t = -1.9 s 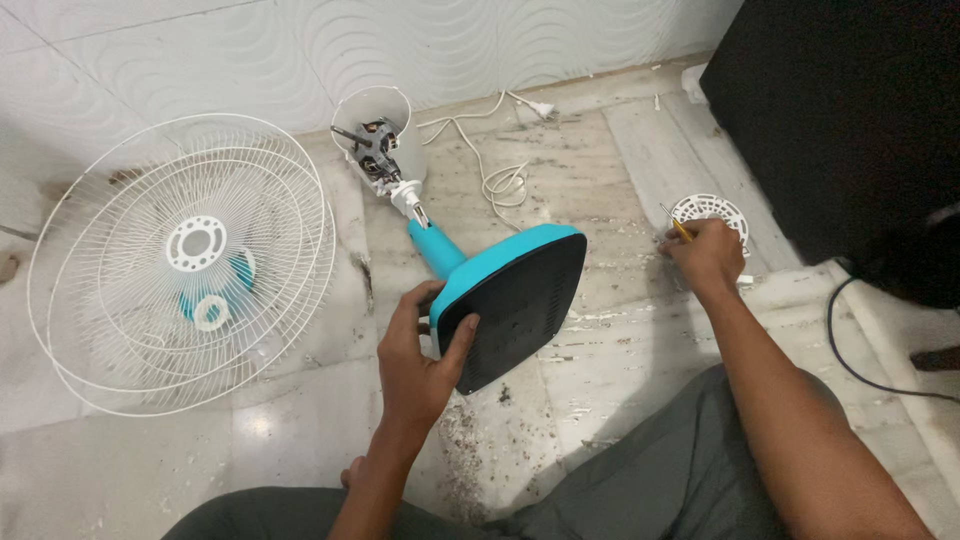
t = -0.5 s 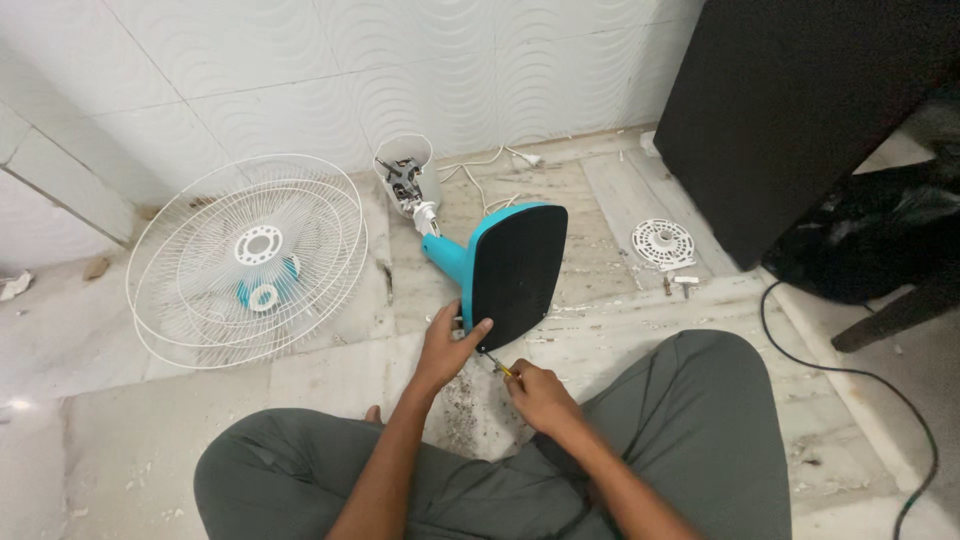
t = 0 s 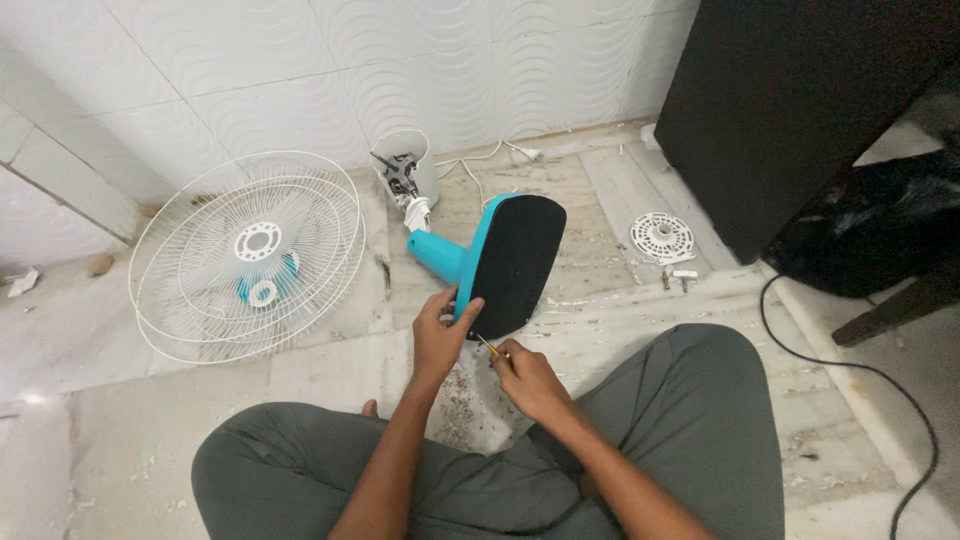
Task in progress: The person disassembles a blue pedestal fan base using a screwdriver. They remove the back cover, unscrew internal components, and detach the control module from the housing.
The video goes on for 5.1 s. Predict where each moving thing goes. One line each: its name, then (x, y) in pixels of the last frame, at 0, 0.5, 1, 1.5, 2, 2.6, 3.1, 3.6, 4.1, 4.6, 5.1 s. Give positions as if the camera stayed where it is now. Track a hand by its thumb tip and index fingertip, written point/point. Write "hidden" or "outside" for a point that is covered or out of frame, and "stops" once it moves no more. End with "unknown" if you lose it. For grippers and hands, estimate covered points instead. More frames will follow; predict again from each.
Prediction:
right hand: (498, 357)/(498, 359) (498, 357)/(500, 361) (497, 355)/(500, 361) (501, 353)/(485, 364) (497, 361)/(494, 351) (503, 350)/(488, 357) (492, 358)/(484, 339) (507, 348)/(490, 364) (490, 355)/(485, 340) (507, 340)/(487, 364) (493, 354)/(488, 346)

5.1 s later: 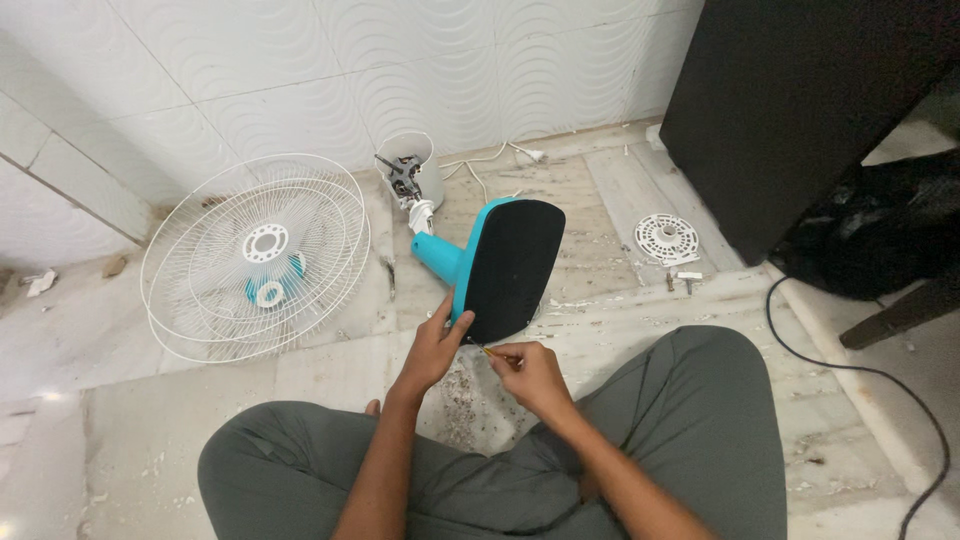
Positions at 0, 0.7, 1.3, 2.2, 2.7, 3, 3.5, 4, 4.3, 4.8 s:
right hand: (491, 358)/(486, 350) (504, 352)/(485, 367) (503, 359)/(487, 339) (501, 361)/(487, 344) (501, 347)/(496, 353) (494, 355)/(494, 343) (498, 358)/(502, 343) (469, 348)/(480, 342) stops

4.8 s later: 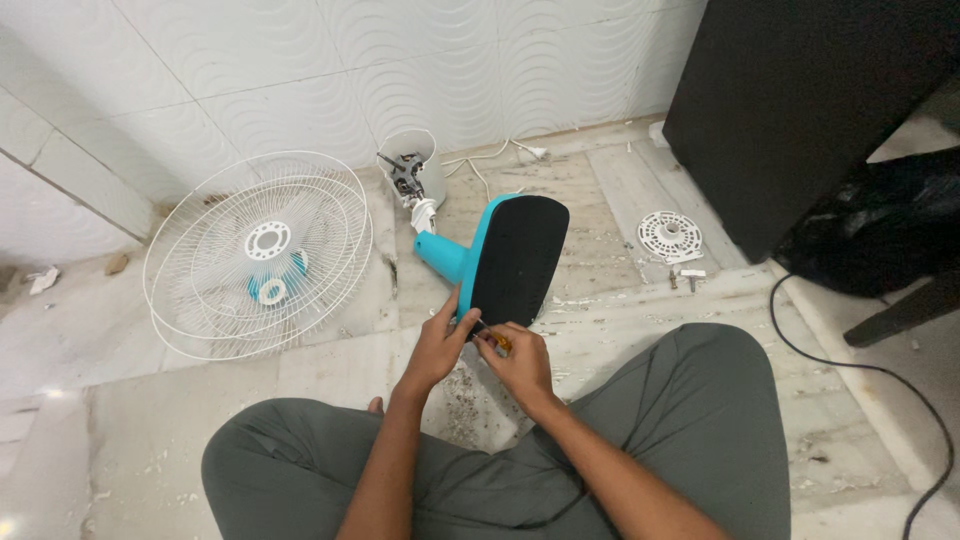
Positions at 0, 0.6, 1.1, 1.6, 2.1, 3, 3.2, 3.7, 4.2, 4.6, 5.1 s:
blue fan base with motor: (499, 262) (501, 264) (486, 276) (475, 283) (475, 282) (473, 278) stops
yellow-handled screwdriver: (497, 337) (535, 300) (636, 253) (644, 250) (628, 258) (548, 338) (547, 338) (547, 336) (546, 339) (548, 332) (550, 340)
left hand: (476, 311)/(465, 279) (476, 310)/(467, 281) (469, 334)/(450, 322) (470, 343)/(451, 331) (467, 340)/(449, 332) (461, 342)/(442, 315) (462, 340)/(443, 315) (462, 340)/(443, 313) (463, 344)/(451, 321) stops
right hand: (478, 341)/(483, 334) (515, 308)/(519, 300) (622, 264)/(629, 259) (626, 254)/(635, 253) (609, 264)/(616, 267) (551, 348)/(555, 338) (549, 347)/(554, 338) (549, 342)/(551, 341) (552, 343)/(540, 340) (555, 342)/(551, 331) (548, 330)/(538, 338)

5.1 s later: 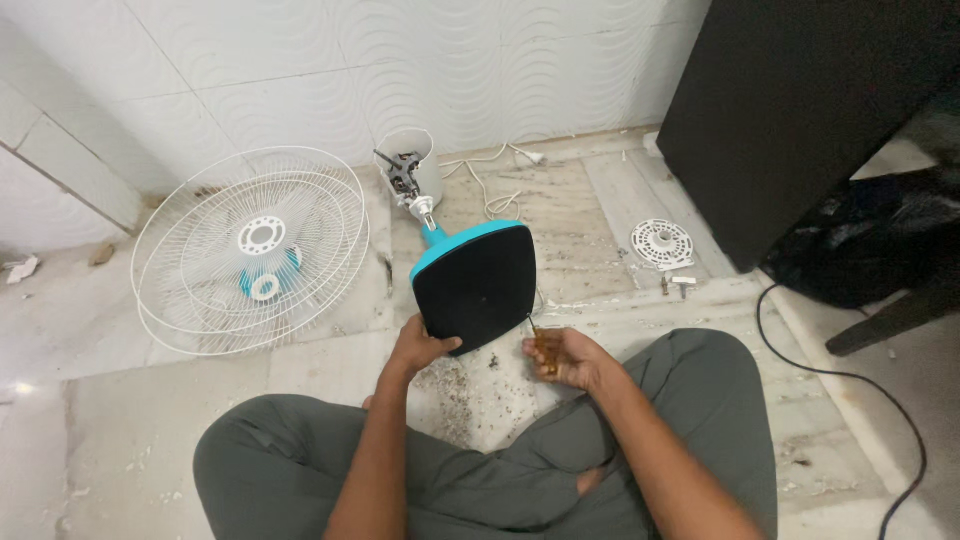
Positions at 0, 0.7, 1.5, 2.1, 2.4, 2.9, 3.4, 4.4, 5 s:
right hand: (540, 335)/(529, 343) (542, 346)/(540, 341) (540, 342)/(542, 331) (542, 337)/(533, 342) (542, 343)/(547, 335) (549, 334)/(530, 342) (537, 342)/(541, 336) (536, 349)/(545, 343) (550, 335)/(536, 346)

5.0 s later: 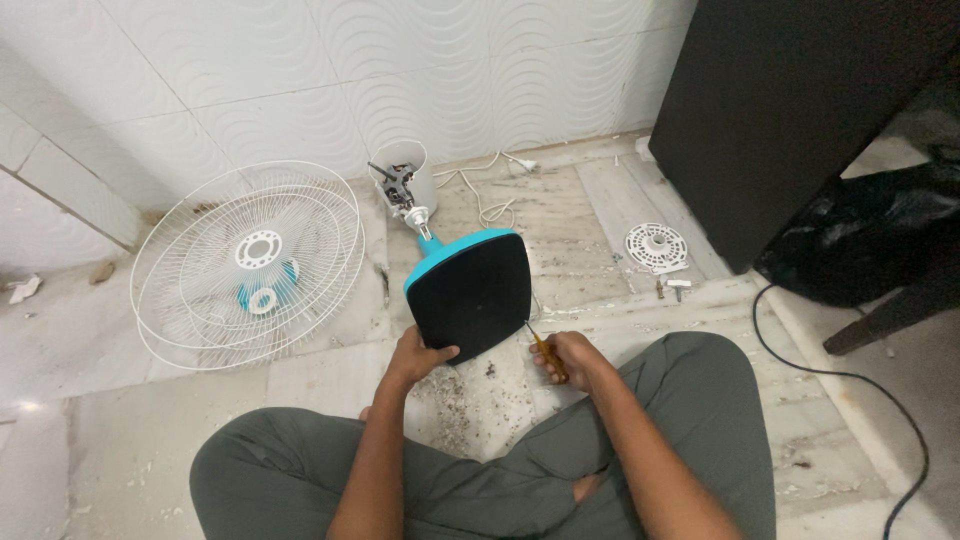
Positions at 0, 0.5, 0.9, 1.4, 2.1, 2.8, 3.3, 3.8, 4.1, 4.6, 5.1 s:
yellow-handled screwdriver: (545, 349) (539, 341) (539, 344) (549, 322) (547, 315) (551, 317) (550, 317) (548, 320) (573, 304) (636, 273) (634, 264)
left hand: (456, 351)/(443, 329) (455, 351)/(441, 330) (455, 351)/(440, 329) (455, 352)/(441, 331) (456, 352)/(440, 331) (455, 353)/(441, 334) (454, 353)/(439, 332) (455, 354)/(442, 333) (458, 355)/(445, 332) (458, 310)/(423, 276) (457, 298)/(429, 277)
right hand: (546, 339)/(533, 350) (532, 356)/(544, 344) (528, 348)/(533, 351) (536, 327)/(542, 344) (530, 322)/(531, 329) (527, 321)/(532, 334) (526, 324)/(525, 333) (526, 335)/(531, 336) (548, 310)/(555, 314) (617, 276)/(621, 277) (613, 265)/(620, 268)

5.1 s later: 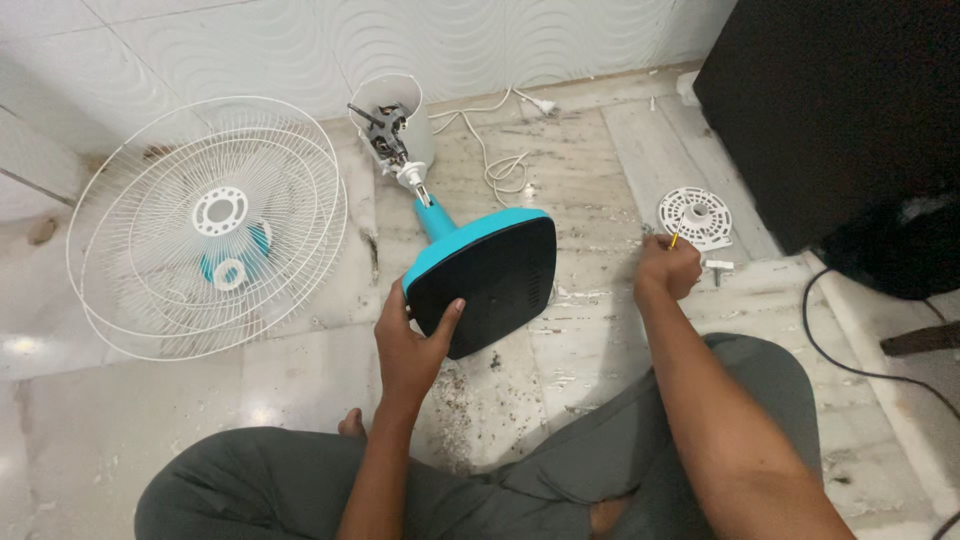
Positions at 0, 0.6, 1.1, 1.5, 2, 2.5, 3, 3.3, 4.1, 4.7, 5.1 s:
blue fan base with motor: (475, 272) (473, 275) (475, 290) (471, 297) (471, 300) (469, 301) (469, 294) stops
yellow-handled screwdriver: (674, 240) (671, 242) (641, 248) (582, 256) (561, 261) (559, 267) (547, 261) (543, 274) (557, 259) stops
left hand: (461, 300)/(427, 271) (458, 301)/(425, 275) (445, 312)/(397, 275) (420, 312)/(401, 283) (434, 315)/(414, 283) (449, 327)/(405, 282) (455, 327)/(409, 276) (458, 328)/(410, 277) (449, 321)/(396, 262) (449, 318)/(413, 259) (446, 316)/(403, 262)
right hand: (647, 240)/(655, 244) (642, 245)/(654, 246) (614, 248)/(619, 252) (582, 266)/(581, 252) (565, 274)/(562, 255) (559, 270)/(558, 251) (549, 269)/(540, 252) (542, 266)/(530, 254) (556, 272)/(560, 253) (558, 259)/(553, 245) (562, 263)/(550, 251)

